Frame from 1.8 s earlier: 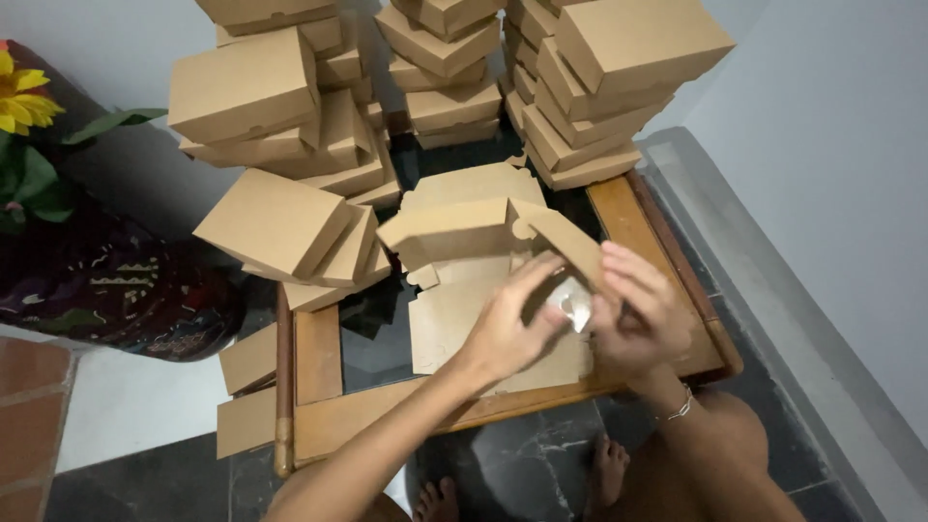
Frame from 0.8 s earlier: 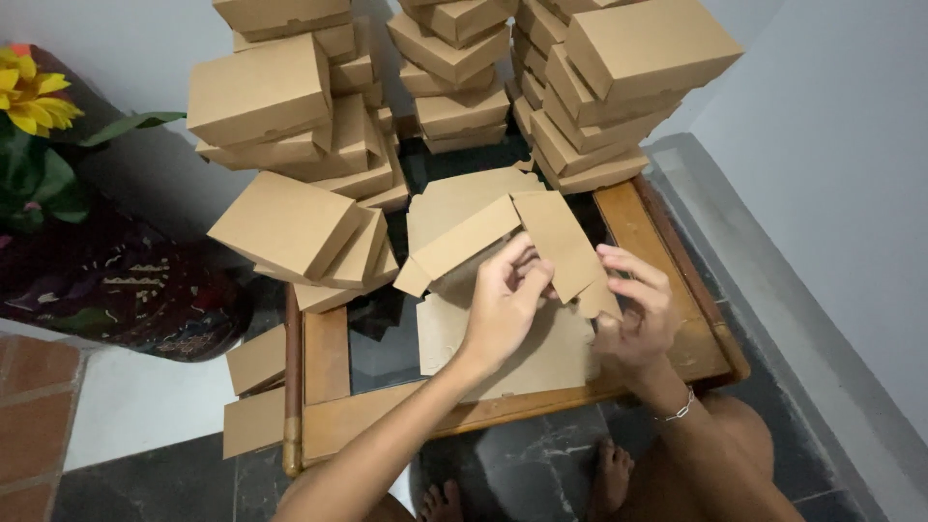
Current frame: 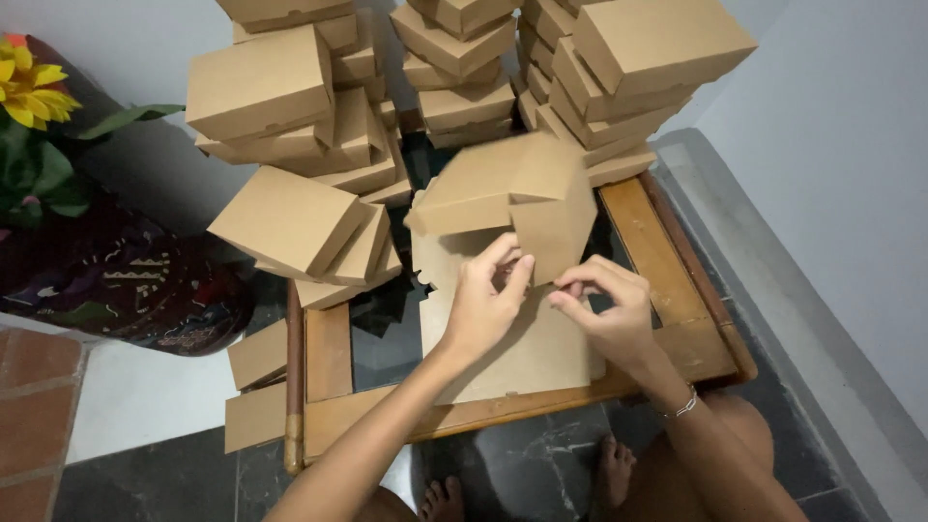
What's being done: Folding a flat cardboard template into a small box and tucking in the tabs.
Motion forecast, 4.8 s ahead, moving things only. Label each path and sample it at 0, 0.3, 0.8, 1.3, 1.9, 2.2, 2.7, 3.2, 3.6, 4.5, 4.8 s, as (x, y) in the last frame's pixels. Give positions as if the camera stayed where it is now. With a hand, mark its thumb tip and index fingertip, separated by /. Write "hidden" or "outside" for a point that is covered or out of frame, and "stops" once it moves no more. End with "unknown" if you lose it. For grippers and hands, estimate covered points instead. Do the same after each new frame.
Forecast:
brown cardboard box template: (515, 210) (502, 220) (501, 221) (500, 224) (498, 223) (496, 223) (508, 229) (512, 245) (518, 242) (507, 262) (511, 257)
left hand: (528, 261)/(539, 260) (534, 271)/(537, 271) (527, 273)/(538, 268) (534, 267)/(545, 274) (525, 263)/(524, 233) (523, 262)/(525, 236) (537, 277)/(544, 256) (529, 274)/(539, 298) (539, 276)/(557, 297) (565, 295)/(569, 323) (559, 290)/(571, 321)
right hand: (549, 291)/(557, 284) (558, 268)/(567, 271) (561, 264)/(570, 275) (566, 260)/(575, 274) (562, 264)/(573, 247) (562, 269)/(585, 237) (573, 277)/(600, 248) (568, 281)/(583, 264) (622, 289)/(634, 231) (617, 291)/(617, 240) (608, 285)/(615, 247)

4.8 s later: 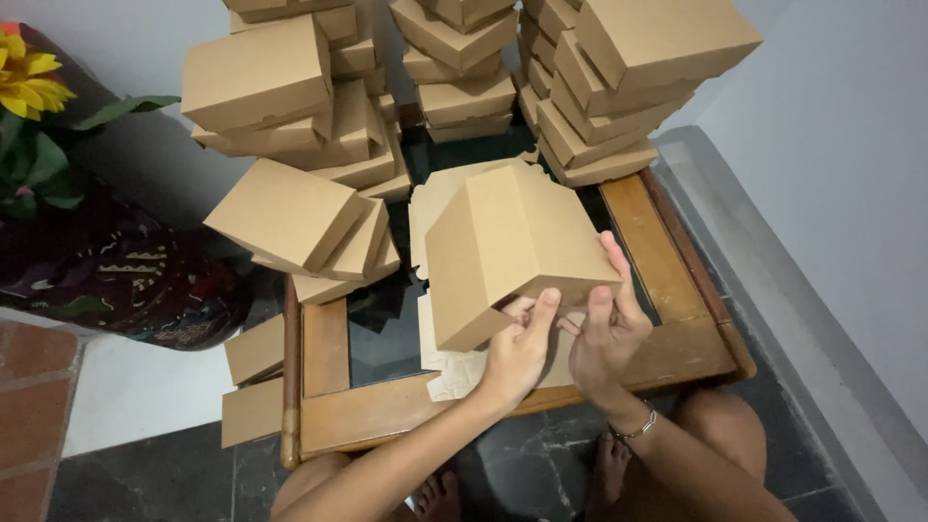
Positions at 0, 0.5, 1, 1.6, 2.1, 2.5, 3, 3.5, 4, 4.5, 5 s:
brown cardboard box template: (510, 254) (471, 250) (481, 222) (477, 225) (568, 180) (479, 221) (485, 215) (498, 240) stops
left hand: (559, 287)/(569, 319) (521, 250)/(530, 282) (533, 287)/(527, 286) (546, 288)/(548, 280) (532, 283)/(535, 300) (525, 277)/(541, 283) (527, 265)/(547, 268) (537, 270)/(546, 253) (541, 271)/(543, 244) (539, 265)/(532, 225) (541, 270)/(516, 253)
right hand: (608, 283)/(615, 244) (563, 290)/(552, 263) (567, 276)/(566, 280) (571, 267)/(537, 264) (553, 265)/(575, 243) (532, 269)/(547, 273) (535, 257)/(543, 255) (541, 259)/(578, 228) (550, 254)/(574, 236) (547, 249)/(557, 234) (551, 258)/(564, 220)

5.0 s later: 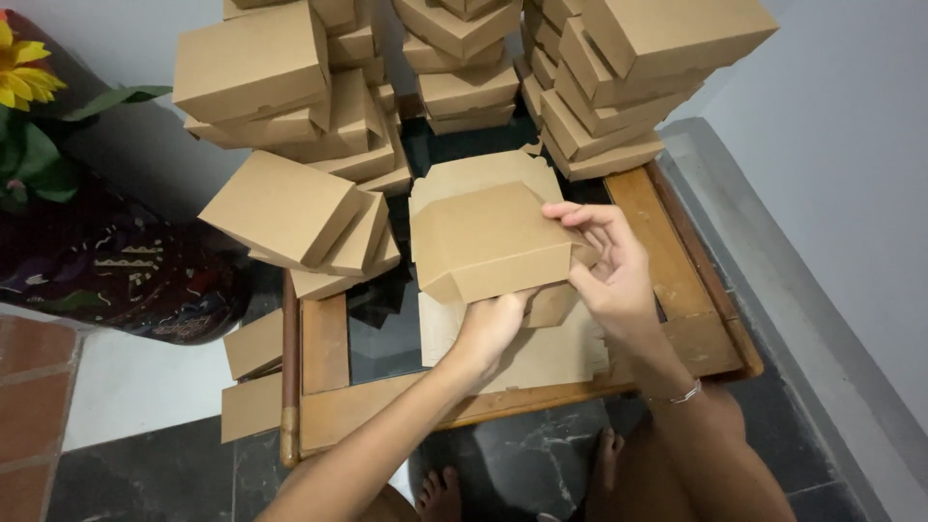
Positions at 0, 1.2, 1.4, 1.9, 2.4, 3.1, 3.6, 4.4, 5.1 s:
brown cardboard box template: (502, 246) (506, 225) (504, 229) (493, 225) (482, 233) (481, 248) (489, 250) (494, 248) (492, 259)
left hand: (547, 273)/(521, 254) (525, 255)/(539, 251) (527, 261)/(537, 257) (520, 257)/(532, 255) (521, 256)/(529, 244) (520, 252)/(508, 220) (535, 257)/(536, 239) (537, 262)/(545, 249) (556, 272)/(561, 284)
right hand: (558, 260)/(571, 221) (546, 233)/(536, 229) (532, 237)/(534, 236) (529, 237)/(534, 230) (528, 239)/(529, 238) (530, 235)/(524, 198) (554, 245)/(546, 211) (560, 249)/(555, 214) (550, 264)/(552, 243)

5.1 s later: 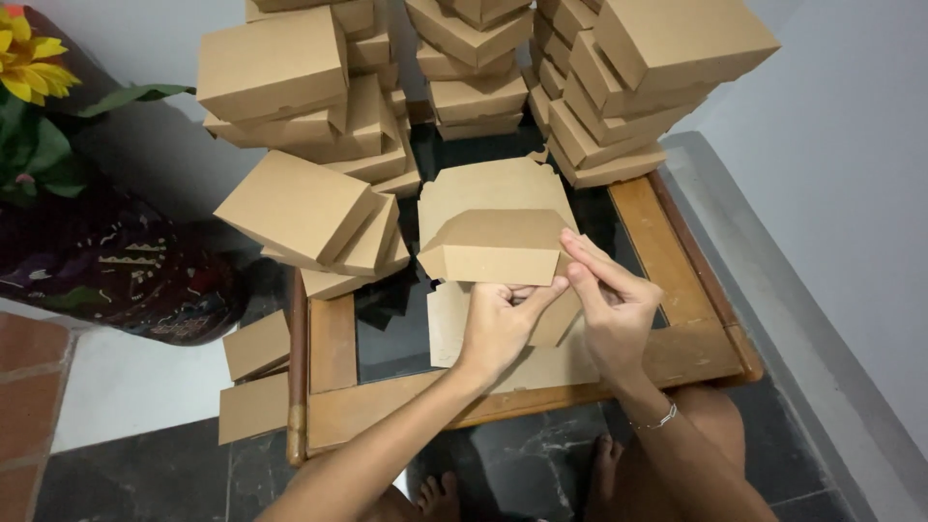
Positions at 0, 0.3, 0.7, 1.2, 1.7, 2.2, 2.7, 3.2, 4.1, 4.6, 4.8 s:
brown cardboard box template: (508, 258) (507, 264) (507, 262) (495, 221) (501, 221) (577, 250) (567, 246) (529, 241) (503, 280) (508, 277) (530, 266)
left hand: (570, 272)/(574, 283) (574, 284)/(565, 258) (575, 292)/(568, 255) (553, 296)/(552, 262) (557, 315)/(563, 294) (530, 307)/(536, 283) (529, 307)/(534, 301) (543, 257)/(511, 202) (514, 240)/(550, 237) (541, 251)/(563, 230) (554, 284)/(557, 234)
right hand: (564, 264)/(567, 243) (562, 269)/(572, 256) (567, 271)/(576, 258) (606, 293)/(616, 212) (577, 276)/(575, 212) (641, 257)/(631, 244) (629, 240)/(616, 227) (609, 271)/(600, 212) (524, 284)/(547, 232) (535, 286)/(552, 231) (563, 310)/(560, 245)

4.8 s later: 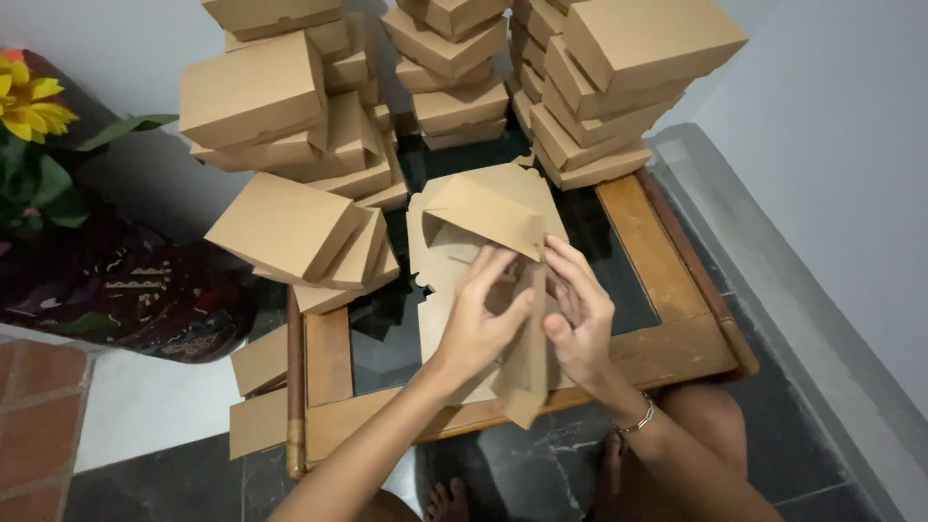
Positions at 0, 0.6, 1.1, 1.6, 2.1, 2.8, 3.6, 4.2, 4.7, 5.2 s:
brown cardboard box template: (510, 276) (501, 249) (486, 264) (481, 264) (482, 263) (502, 253) (520, 239) (515, 248) (509, 251) (497, 250)
left hand: (535, 292)/(535, 242) (557, 276)/(532, 324) (521, 267)/(515, 279) (513, 263)/(519, 272) (520, 263)/(521, 272) (520, 253)/(535, 266) (538, 283)/(552, 266) (557, 307)/(546, 268) (553, 306)/(539, 264) (534, 289)/(530, 283)
right hand: (543, 319)/(542, 252) (550, 293)/(571, 231) (545, 279)/(556, 270) (540, 269)/(555, 271) (542, 265)/(553, 262) (555, 280)/(572, 232) (576, 292)/(599, 247) (573, 297)/(591, 254) (582, 286)/(583, 251) (558, 283)/(562, 250)

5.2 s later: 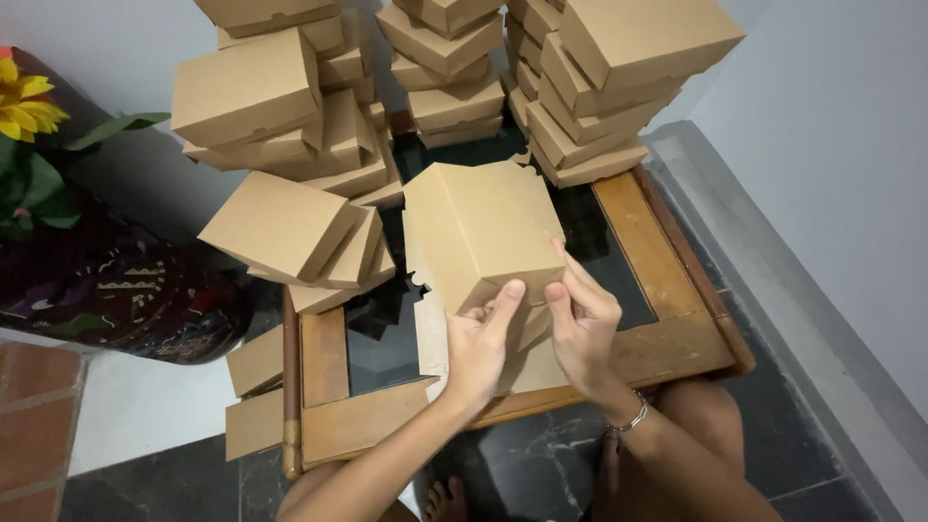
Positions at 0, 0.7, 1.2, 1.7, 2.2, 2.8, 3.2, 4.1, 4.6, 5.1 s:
brown cardboard box template: (490, 246) (483, 253) (474, 235) (476, 232) (476, 244) (473, 239) (500, 239) (535, 217) (497, 257) (504, 284)
left hand: (528, 286)/(523, 280) (531, 289)/(507, 251) (512, 269)/(495, 238) (530, 284)/(518, 254) (557, 297)/(531, 253) (525, 285)/(507, 252) (530, 309)/(542, 298) (460, 260)/(427, 213) (448, 227)/(453, 223) (455, 226)/(440, 211)
right hand: (551, 279)/(555, 246) (554, 271)/(557, 247) (514, 286)/(527, 260) (538, 269)/(549, 244) (545, 272)/(551, 253) (529, 284)/(534, 271) (683, 270)/(591, 206) (588, 233)/(573, 218) (581, 217)/(553, 214) (572, 235)/(543, 230)

